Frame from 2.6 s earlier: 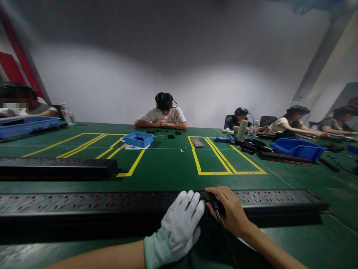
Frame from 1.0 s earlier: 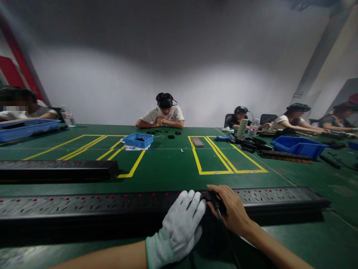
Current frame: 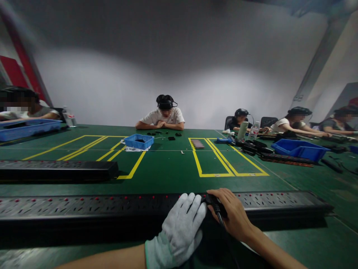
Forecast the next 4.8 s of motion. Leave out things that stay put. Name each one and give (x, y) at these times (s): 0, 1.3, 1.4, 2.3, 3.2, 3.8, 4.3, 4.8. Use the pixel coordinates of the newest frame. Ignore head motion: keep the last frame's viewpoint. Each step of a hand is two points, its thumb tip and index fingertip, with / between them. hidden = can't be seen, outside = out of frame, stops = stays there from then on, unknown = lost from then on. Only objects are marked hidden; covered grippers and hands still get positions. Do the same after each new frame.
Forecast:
black power plug with cord: (211, 200) (204, 193) (201, 192) (198, 202) stops
left hand: (200, 226)/(205, 205) (180, 221)/(189, 204) (175, 220)/(185, 204) (174, 223)/(184, 204) stops
right hand: (213, 204)/(207, 195) (206, 193)/(202, 186) (199, 194)/(197, 189) (200, 205)/(195, 194) (202, 209)/(195, 194) stops

